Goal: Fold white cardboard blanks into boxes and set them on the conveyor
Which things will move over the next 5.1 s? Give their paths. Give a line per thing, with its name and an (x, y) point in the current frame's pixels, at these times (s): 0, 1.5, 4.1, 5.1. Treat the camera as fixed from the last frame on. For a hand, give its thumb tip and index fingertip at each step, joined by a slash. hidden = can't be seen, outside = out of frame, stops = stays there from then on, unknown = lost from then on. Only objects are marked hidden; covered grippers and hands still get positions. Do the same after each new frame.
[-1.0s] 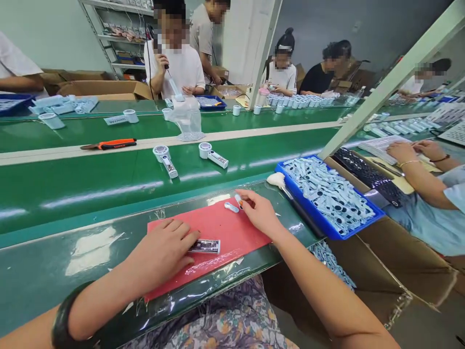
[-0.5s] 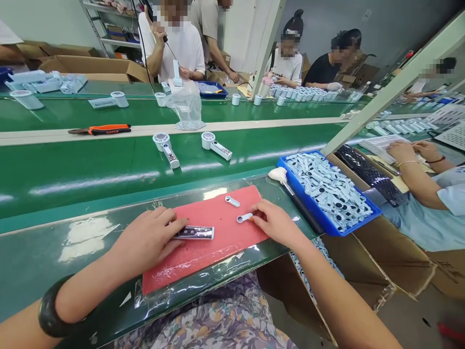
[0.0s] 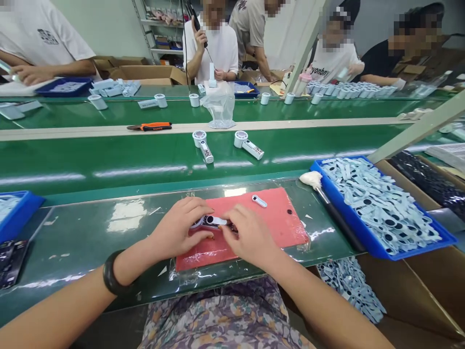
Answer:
light blue handheld fan body: (203, 224) (205, 238) (204, 150) (204, 150)
light blue handheld fan body: hidden hidden (235, 233) (212, 238)
small light blue cover plate: (214, 221) (216, 233) hidden hidden
small light blue cover plate: (259, 201) (259, 201) (252, 205) (225, 236)
left hand: (212, 229)/(215, 216) (203, 235)/(211, 229) (227, 235)/(225, 236) (216, 239)/(217, 239)
right hand: (224, 225)/(221, 224) (221, 241)/(214, 220) (256, 209)/(254, 208) (226, 237)/(221, 228)

